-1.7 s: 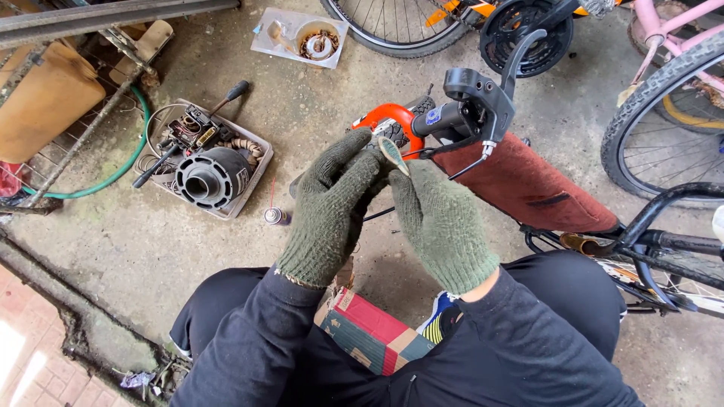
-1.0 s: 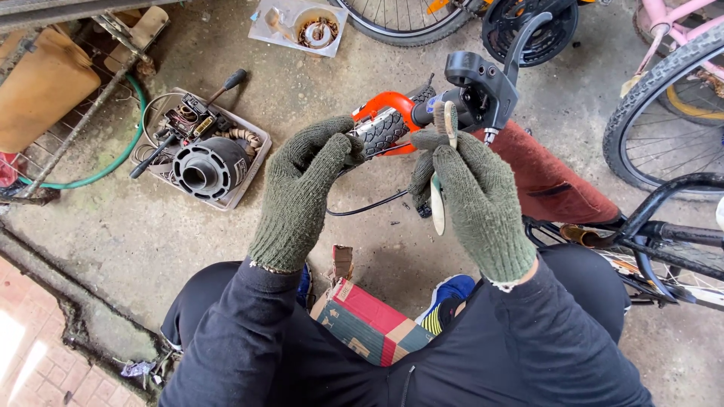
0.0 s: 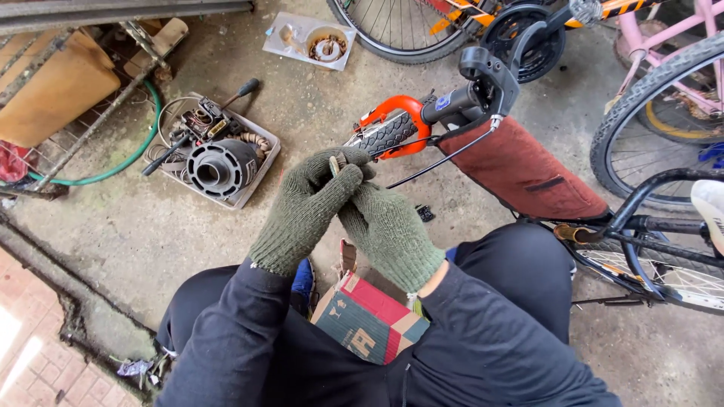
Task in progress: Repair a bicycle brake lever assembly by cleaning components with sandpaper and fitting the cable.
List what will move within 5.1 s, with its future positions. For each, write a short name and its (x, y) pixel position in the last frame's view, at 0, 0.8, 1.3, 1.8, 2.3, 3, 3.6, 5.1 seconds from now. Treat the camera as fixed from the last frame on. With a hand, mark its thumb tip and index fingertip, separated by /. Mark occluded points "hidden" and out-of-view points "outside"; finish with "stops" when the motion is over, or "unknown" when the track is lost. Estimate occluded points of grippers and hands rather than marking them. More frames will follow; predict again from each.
worn white toothbrush: (342, 183) (315, 160) (352, 156) (352, 158) (329, 155) (327, 183) (343, 198) (347, 163)
left hand: (363, 170)/(365, 160) (326, 147)/(339, 129) (349, 159)/(356, 92) (354, 151)/(363, 89) (335, 156)/(350, 114) (338, 153)/(354, 141) (353, 156)/(370, 134) (356, 159)/(347, 128)
right hand: (341, 213)/(350, 203) (395, 226)/(396, 212) (407, 213)/(405, 197) (427, 196)/(425, 176) (459, 182)/(450, 152) (350, 233)/(346, 219) (361, 163)/(368, 139) (351, 160)/(362, 144)

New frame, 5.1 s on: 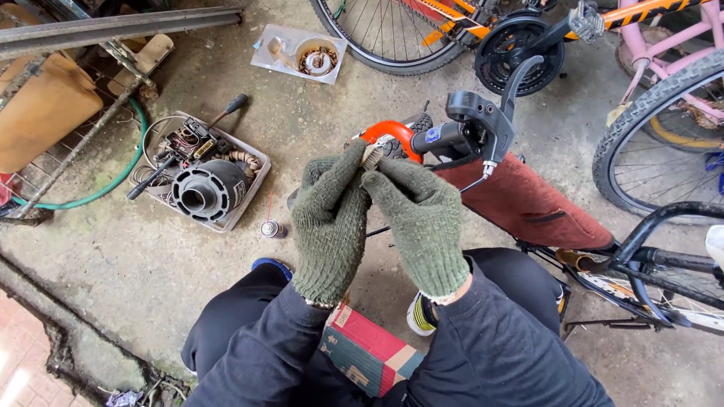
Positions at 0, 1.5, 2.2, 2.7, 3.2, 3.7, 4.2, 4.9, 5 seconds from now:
worn white toothbrush: (364, 181) (366, 182) (426, 267) (400, 258) (380, 250) stops
black brake lever assembly with cable: (496, 127) (496, 127) (496, 127) (496, 127) (496, 127) (483, 133) (375, 172) (312, 175) (314, 171)
small metal spring: (378, 165) (386, 159) (548, 137) (523, 136) (501, 124) (503, 130) (409, 162) (348, 156) (345, 157)
left hand: (372, 176)/(363, 145) (377, 186)/(367, 155) (420, 278)/(439, 257) (396, 252)/(400, 238) (430, 156)/(446, 116) (429, 134)/(462, 94) (373, 171)/(373, 136) (326, 172)/(324, 143) (320, 169)/(321, 143)
right hand: (366, 176)/(377, 160) (386, 171)/(394, 156) (542, 140)/(548, 126) (516, 148)/(526, 129) (510, 138)/(506, 121) (505, 141)/(504, 126) (409, 181)/(412, 151) (348, 170)/(354, 145) (345, 169)/(353, 143)

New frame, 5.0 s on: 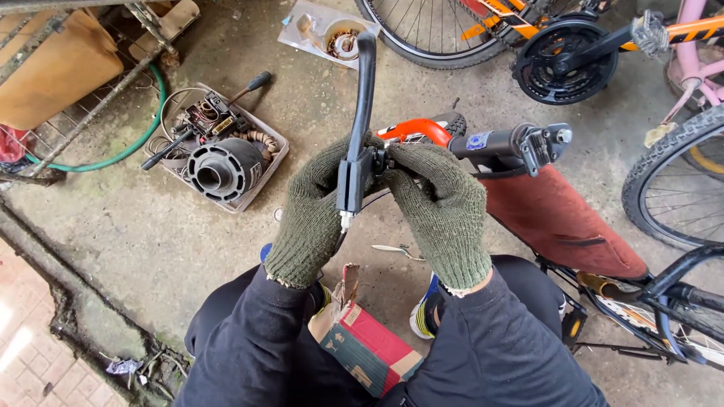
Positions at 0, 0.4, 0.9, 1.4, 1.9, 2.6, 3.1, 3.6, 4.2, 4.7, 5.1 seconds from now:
black brake lever assembly with cable: (354, 175) (354, 166) (360, 165) (378, 167) (360, 149) (352, 136) (391, 145) (424, 156) (434, 157) (445, 176) (494, 170)
left hand: (360, 172)/(362, 144) (362, 169)/(358, 135) (355, 163)/(354, 125) (360, 162)/(363, 132) (359, 154)/(363, 128) (359, 149)/(365, 131) (369, 148)/(363, 123) (384, 152)/(388, 134) (386, 153)/(384, 118) (402, 164)/(412, 134) (444, 163)/(446, 118)
right hand: (386, 175)/(398, 149) (393, 168)/(384, 145) (380, 165)/(392, 143) (399, 164)/(386, 147) (376, 178)/(387, 137) (373, 175)/(388, 135) (384, 174)/(402, 130) (395, 174)/(426, 144) (406, 173)/(439, 141) (470, 187)/(466, 156) (480, 207)/(529, 159)

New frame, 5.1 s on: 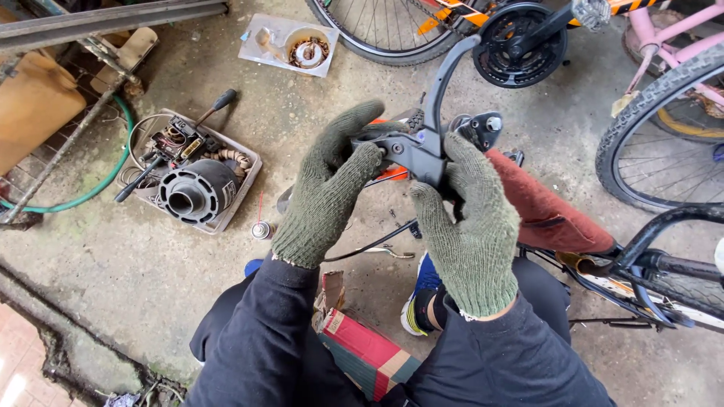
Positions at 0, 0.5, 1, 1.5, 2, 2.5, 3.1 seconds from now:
black brake lever assembly with cable: (421, 155) (472, 127) (457, 133) (453, 133) (459, 130) (466, 127) (458, 130)
left hand: (376, 154)/(376, 111) (428, 125)/(436, 88) (410, 116)/(438, 69) (416, 112)/(430, 78) (425, 129)/(425, 77) (434, 126)/(429, 100) (402, 114)/(419, 84)
right hand: (419, 192)/(454, 139) (469, 160)/(505, 119) (450, 170)/(491, 129) (452, 169)/(485, 136) (453, 163)/(487, 125) (462, 165)/(482, 116) (449, 173)/(482, 123)

